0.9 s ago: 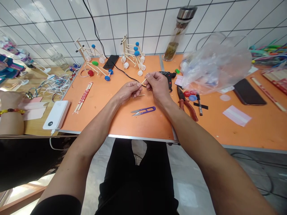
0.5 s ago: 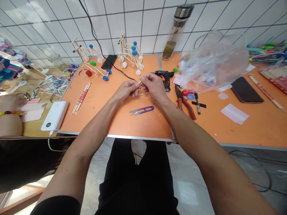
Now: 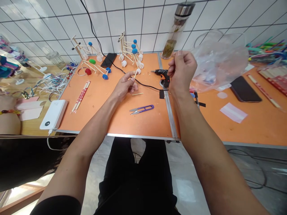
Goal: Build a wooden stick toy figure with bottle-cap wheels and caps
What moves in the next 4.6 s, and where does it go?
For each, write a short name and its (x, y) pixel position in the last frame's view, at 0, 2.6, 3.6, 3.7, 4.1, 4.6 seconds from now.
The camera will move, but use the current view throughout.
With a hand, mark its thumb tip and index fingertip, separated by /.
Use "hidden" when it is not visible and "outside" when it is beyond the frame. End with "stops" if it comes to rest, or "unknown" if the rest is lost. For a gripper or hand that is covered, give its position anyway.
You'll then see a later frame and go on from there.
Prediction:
short wooden stick: (135, 76) hidden (126, 84) hidden hidden hidden
pale pink paper piece: (233, 112) hidden hidden (135, 74) (134, 72) (137, 75)
left hand: (139, 76)/(139, 75) (131, 82)/(133, 79) (132, 68)/(131, 81) (134, 77)/(129, 80) (132, 76)/(127, 80) (138, 78)/(132, 82)

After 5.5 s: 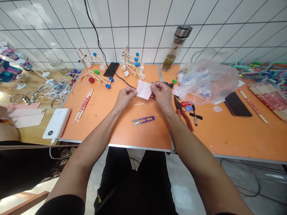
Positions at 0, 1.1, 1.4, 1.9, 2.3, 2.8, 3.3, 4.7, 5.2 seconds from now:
pale pink paper piece: (144, 90) (142, 93) (141, 91) (135, 93) (133, 90) (139, 93) (141, 93) (144, 91) (143, 91)
left hand: (138, 92)/(135, 94) (144, 94)/(137, 96) (138, 92)/(135, 94) (132, 88)/(127, 95) (128, 85)/(125, 93) (139, 89)/(133, 94) (135, 90)/(133, 93) (132, 93)/(132, 90) (132, 91)/(132, 90)
right hand: (147, 83)/(151, 88) (141, 90)/(145, 92) (143, 91)/(146, 92) (141, 97)/(136, 97) (143, 95)/(138, 91) (137, 91)/(141, 94) (141, 89)/(145, 93) (143, 88)/(147, 91) (143, 89)/(147, 92)

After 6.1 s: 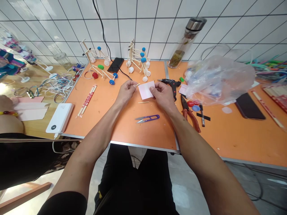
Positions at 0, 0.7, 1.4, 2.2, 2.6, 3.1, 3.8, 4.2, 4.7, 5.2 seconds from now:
pale pink paper piece: (147, 90) (147, 90) (146, 90) (146, 89) (138, 80) (134, 78) (134, 76) (136, 77) stops
purple thread snips: (148, 119) (148, 119) (148, 119) (148, 119) (148, 119) (144, 120) (145, 91) stops
left hand: (135, 86)/(137, 86) (137, 86)/(137, 87) (137, 86)/(136, 86) (142, 91)/(139, 94) (134, 84)/(132, 88) (131, 83)/(129, 87) (131, 81)/(128, 86) (134, 82)/(130, 86) stops
right hand: (146, 86)/(150, 90) (147, 88)/(150, 89) (147, 88)/(150, 89) (147, 87)/(151, 88) (147, 109)/(149, 109) (148, 120)/(150, 120) (144, 88)/(142, 96) stops

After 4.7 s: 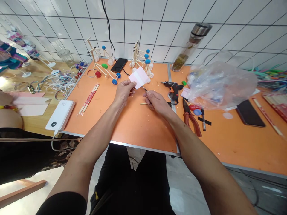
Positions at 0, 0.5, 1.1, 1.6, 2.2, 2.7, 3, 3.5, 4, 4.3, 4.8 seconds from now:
left hand: (137, 83)/(132, 86) (138, 82)/(134, 87) (140, 83)/(135, 88) (140, 84)/(136, 88) (140, 84)/(136, 88) (141, 84)/(136, 88) (140, 84)/(136, 88) (139, 84)/(136, 89) (140, 84)/(137, 89) (140, 84)/(137, 89) (143, 84)/(138, 90)

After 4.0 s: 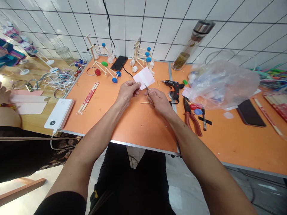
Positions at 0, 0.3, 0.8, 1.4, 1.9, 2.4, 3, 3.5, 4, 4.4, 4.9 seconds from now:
left hand: (141, 83)/(137, 88) (141, 83)/(138, 88) (143, 83)/(138, 88) (143, 83)/(139, 89) (144, 84)/(140, 89) (144, 84)/(140, 89) (146, 82)/(140, 89) (145, 82)/(139, 89) (145, 82)/(139, 90) (145, 82)/(140, 90) (149, 82)/(140, 90)

